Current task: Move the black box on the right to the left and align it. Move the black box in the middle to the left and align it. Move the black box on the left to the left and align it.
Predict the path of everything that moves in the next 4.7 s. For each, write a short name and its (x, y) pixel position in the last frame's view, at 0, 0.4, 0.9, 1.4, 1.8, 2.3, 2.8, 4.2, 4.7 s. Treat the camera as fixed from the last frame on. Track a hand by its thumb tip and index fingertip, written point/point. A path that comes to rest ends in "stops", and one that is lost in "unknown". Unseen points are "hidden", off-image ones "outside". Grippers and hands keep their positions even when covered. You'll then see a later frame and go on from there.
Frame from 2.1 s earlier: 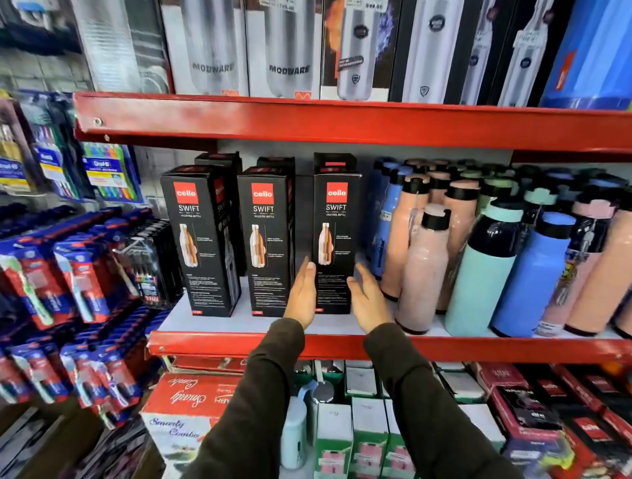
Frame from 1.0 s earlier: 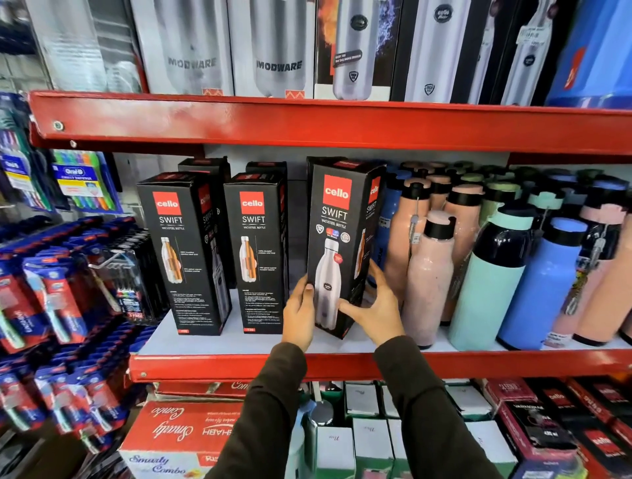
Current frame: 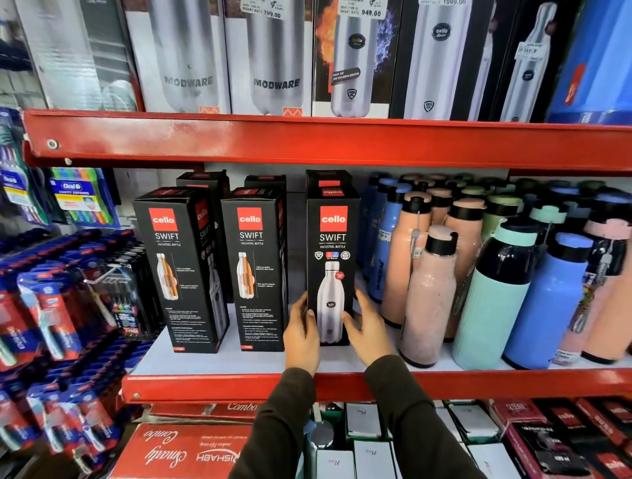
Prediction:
black Cello Swift bottle box: (256, 273) (256, 273) (256, 273) (258, 269) (265, 260) (257, 261) (260, 266) stops
left hand: (309, 313)/(307, 296) (306, 317)/(300, 295) (245, 316)/(231, 294) (227, 305)/(239, 293) (202, 307)/(240, 304) (227, 304)/(227, 290) (234, 310)/(233, 292) (151, 303)/(155, 289) (120, 299)/(158, 299)
right hand: (343, 315)/(351, 282) (348, 316)/(353, 304) (295, 321)/(299, 299) (261, 327)/(279, 297) (239, 324)/(286, 288) (251, 327)/(283, 278) (273, 322)/(282, 285) (193, 323)/(213, 289) (153, 334)/(198, 292)

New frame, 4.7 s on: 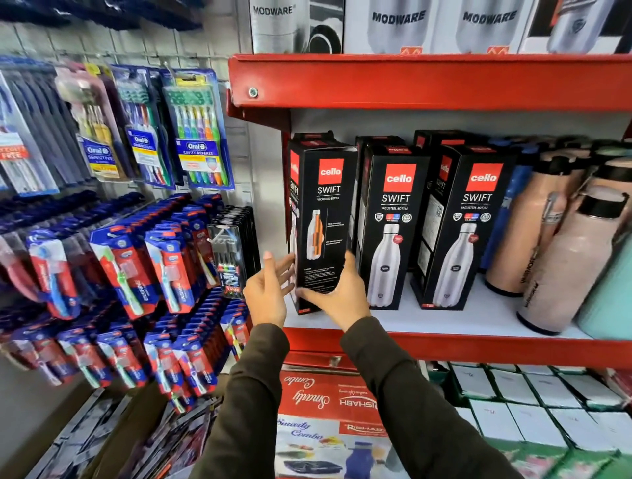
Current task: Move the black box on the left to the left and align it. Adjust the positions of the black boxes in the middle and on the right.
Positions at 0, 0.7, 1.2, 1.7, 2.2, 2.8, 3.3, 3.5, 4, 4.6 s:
black Cello Swift bottle box: (390, 230) (390, 230) (390, 230) (390, 230) (390, 230) (390, 230) (386, 231) (385, 232) (391, 244) (398, 247)
black Cello Swift bottle box: (321, 227) (305, 226) (309, 227) (308, 234) (307, 242) stops
left hand: (268, 255)/(293, 257) (282, 256)/(280, 244) (289, 259)/(293, 249) (286, 269)/(285, 262) (283, 286)/(280, 278) (340, 287)/(335, 261) (364, 264)/(358, 257) (361, 268)/(356, 259) (364, 286)/(360, 274) (368, 303)/(363, 282)
right hand: (297, 289)/(330, 252) (314, 277)/(336, 235) (325, 273)/(334, 245) (325, 274)/(332, 256) (328, 290)/(333, 269) (399, 274)/(409, 251) (402, 267)/(407, 258) (404, 269)/(406, 260) (411, 289)/(410, 275) (431, 293)/(429, 277)

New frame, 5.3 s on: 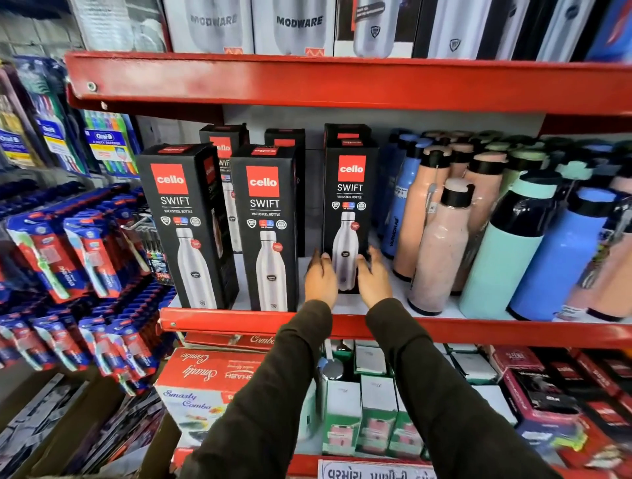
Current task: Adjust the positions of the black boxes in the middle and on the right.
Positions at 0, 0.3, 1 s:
black Cello Swift bottle box: (348, 217) (349, 221) (355, 232)
left hand: (325, 256)/(319, 249) (325, 258)/(326, 255) (329, 281)/(325, 273)
right hand: (361, 256)/(368, 245) (365, 261)/(367, 248) (375, 283)/(374, 267)

